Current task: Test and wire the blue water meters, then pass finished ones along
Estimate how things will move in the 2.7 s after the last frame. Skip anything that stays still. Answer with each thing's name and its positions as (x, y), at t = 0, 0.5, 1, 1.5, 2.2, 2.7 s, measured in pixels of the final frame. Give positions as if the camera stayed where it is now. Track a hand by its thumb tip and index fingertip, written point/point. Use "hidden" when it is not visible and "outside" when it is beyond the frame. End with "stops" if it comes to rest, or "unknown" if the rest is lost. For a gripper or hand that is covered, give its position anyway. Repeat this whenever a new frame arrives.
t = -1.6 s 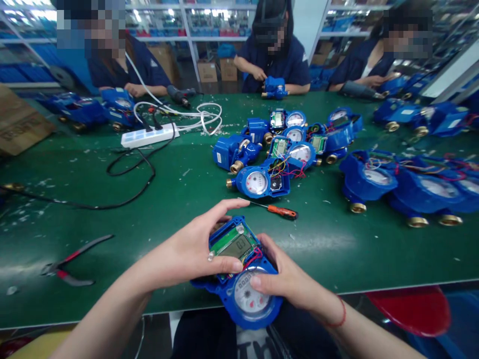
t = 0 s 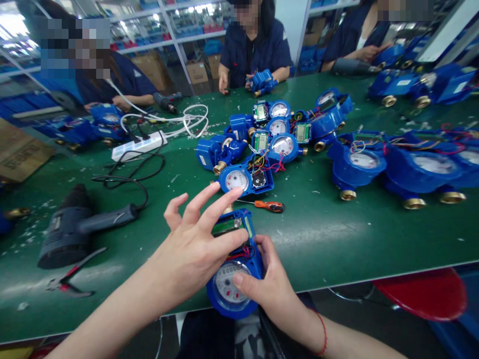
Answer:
blue water meter with seated display: (234, 267) (247, 263) (265, 280) (284, 289) (268, 289) (262, 287)
right hand: (234, 278)/(248, 244) (258, 274)/(263, 243) (286, 303)/(278, 249) (298, 295)/(284, 255) (285, 307)/(270, 260) (278, 309)/(267, 261)

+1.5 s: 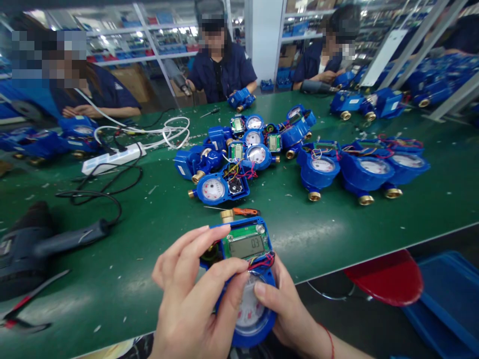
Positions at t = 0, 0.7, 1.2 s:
blue water meter with seated display: (245, 284) (231, 286) (227, 286)
left hand: (228, 272)/(241, 268) (214, 268)/(229, 263) (214, 267)/(225, 257)
right hand: (258, 289)/(252, 254) (246, 301)/(240, 261) (240, 304)/(237, 263)

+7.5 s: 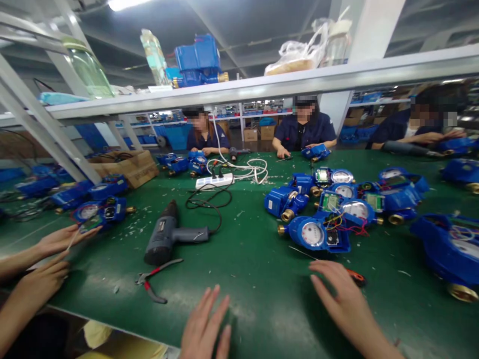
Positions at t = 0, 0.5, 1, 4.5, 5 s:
orange-handled screwdriver: (350, 275) (330, 269) (454, 305) (399, 311) (399, 311)
left hand: (214, 316)/(217, 291) (277, 269)/(272, 252) (288, 348)/(293, 300) (246, 198)/(247, 189) (190, 193)/(217, 176)
right hand: (312, 282)/(308, 272) (336, 274)/(337, 271) (457, 317)/(448, 308) unknown

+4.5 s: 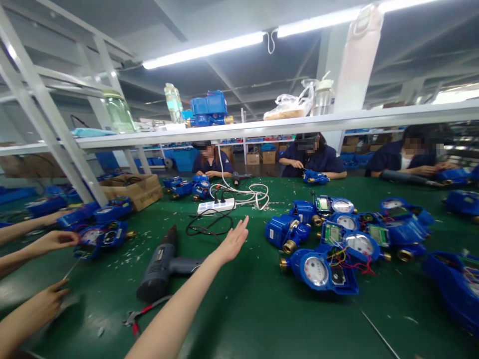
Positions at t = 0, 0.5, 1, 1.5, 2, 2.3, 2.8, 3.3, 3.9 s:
blue water meter with loose wired display: (323, 272) (323, 272) (323, 272) (317, 268) (311, 281) (301, 336) outside outside outside
left hand: (247, 228)/(249, 217) (194, 224)/(220, 207) (232, 220)/(244, 216) (296, 257)/(301, 240) (324, 265)/(311, 265) (301, 321)/(299, 326) (261, 331)/(269, 338) (285, 334)/(284, 353) (233, 311)/(238, 307)

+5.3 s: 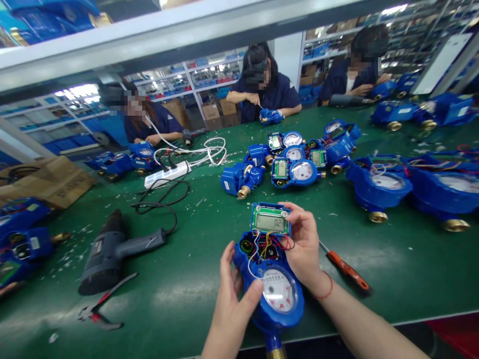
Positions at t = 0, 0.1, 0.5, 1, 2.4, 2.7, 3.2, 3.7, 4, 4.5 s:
blue water meter with loose wired display: (269, 279) (272, 280) (253, 286) (208, 311) (209, 303) (216, 300) (218, 296) (212, 298) (212, 297) (215, 292)
left hand: (254, 269)/(229, 244) (269, 274)/(240, 243) (249, 279)/(229, 242) (212, 283)/(220, 245) (243, 259)/(246, 276) (244, 267)/(245, 282) (199, 286)/(193, 257) (260, 299)/(259, 285) (255, 307)/(261, 310) (251, 304)/(257, 308)
right hand: (277, 233)/(290, 222) (277, 234)/(291, 224) (271, 230)/(276, 224) (265, 269)/(266, 256) (265, 261)/(261, 236) (270, 236)/(254, 242) (269, 255)/(266, 238) (270, 265)/(266, 246) (273, 270)/(270, 243) (273, 271)/(272, 243)

